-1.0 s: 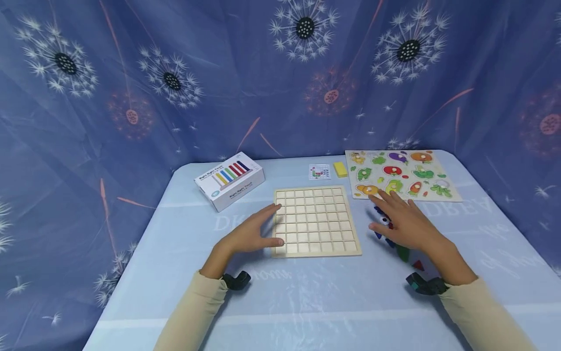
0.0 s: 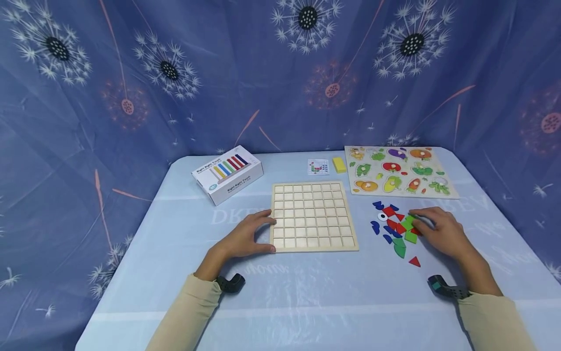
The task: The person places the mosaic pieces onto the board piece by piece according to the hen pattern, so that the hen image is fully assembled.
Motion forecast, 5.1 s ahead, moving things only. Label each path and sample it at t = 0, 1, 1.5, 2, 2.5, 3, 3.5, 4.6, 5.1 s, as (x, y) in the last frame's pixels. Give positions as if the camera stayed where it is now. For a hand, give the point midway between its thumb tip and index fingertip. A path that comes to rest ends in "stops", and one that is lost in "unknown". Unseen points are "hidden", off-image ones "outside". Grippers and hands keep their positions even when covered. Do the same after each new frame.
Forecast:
red triangle mosaic piece: (400, 217) (400, 216) (401, 217) (401, 217) (403, 218) (405, 217) (401, 211) (289, 190) (278, 205)
right hand: (415, 219) (407, 221) (408, 222) (409, 223) (411, 224) (412, 222) (406, 215) (291, 191) (280, 206)

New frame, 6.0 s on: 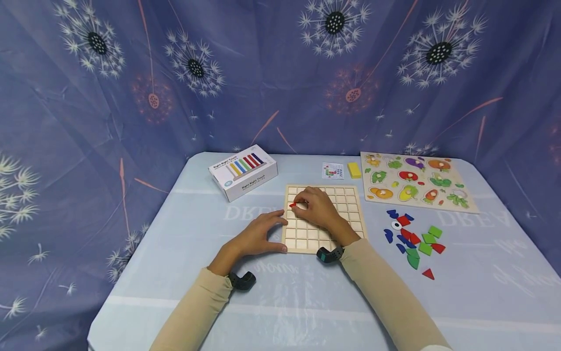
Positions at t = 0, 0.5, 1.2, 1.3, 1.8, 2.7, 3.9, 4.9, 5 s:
red quarter-circle mosaic piece: (438, 249) (438, 249) (438, 249) (438, 249) (438, 247) (438, 244) (441, 243) (391, 212) (378, 208)
right hand: (294, 206) (294, 207) (295, 206) (300, 207) (385, 214) (444, 249) (447, 249) (397, 216) (383, 211)

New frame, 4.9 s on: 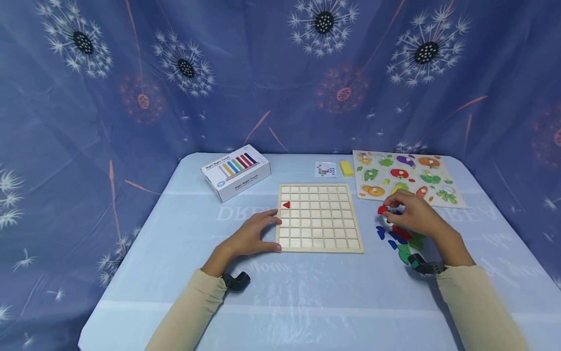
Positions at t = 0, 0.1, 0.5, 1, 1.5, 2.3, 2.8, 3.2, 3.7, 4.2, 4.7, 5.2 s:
red quarter-circle mosaic piece: (382, 210) (369, 206) (315, 192) (294, 198) stops
right hand: (388, 213) (374, 209) (317, 194) (298, 199) (298, 198) (298, 199) (299, 199) (299, 199) (305, 191) (387, 221) (383, 219) (381, 221)

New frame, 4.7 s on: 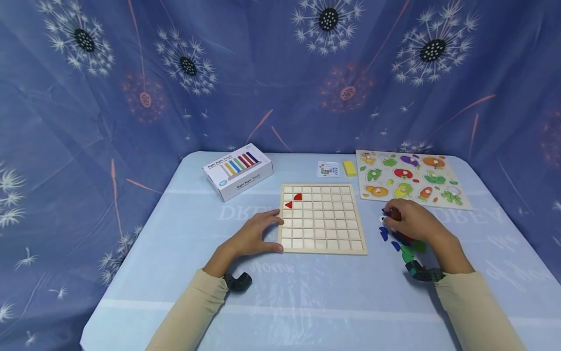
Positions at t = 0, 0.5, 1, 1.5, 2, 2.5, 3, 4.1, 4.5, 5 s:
white eye mosaic piece with black dot: (384, 219) (382, 218) (381, 218) (374, 209) (338, 196) (302, 201) (296, 203) stops
right hand: (387, 220) (385, 222) (386, 223) (377, 214) (342, 199) (305, 203) (299, 206) (298, 205) (298, 203) (303, 201)

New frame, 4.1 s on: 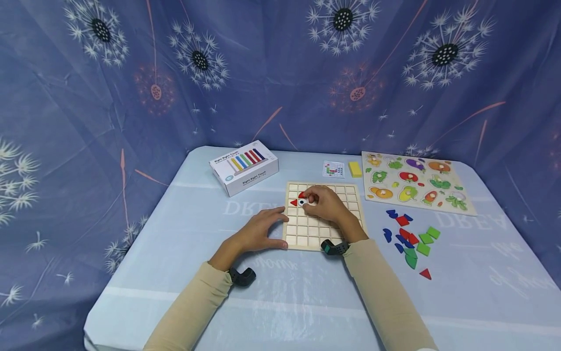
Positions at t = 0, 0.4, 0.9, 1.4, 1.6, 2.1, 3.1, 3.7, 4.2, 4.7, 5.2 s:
light green square mosaic piece: (433, 233) (433, 233) (433, 233) (433, 233) (433, 233) (433, 233) (434, 230) (434, 230) (434, 228) (417, 210) (358, 196)
right hand: (304, 203) (304, 201) (309, 200) (367, 206) (405, 213) (441, 235) (442, 235) (442, 234) (442, 233) (423, 214) (364, 198)

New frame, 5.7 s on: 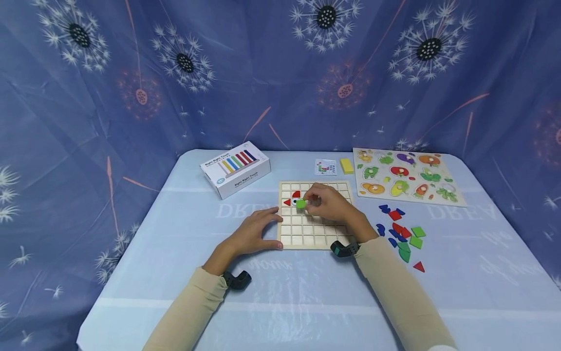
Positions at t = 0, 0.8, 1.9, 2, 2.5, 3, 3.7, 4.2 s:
right hand: (306, 206) (301, 212) (300, 212) (301, 212) (301, 212) (301, 213) (335, 213) (428, 229)

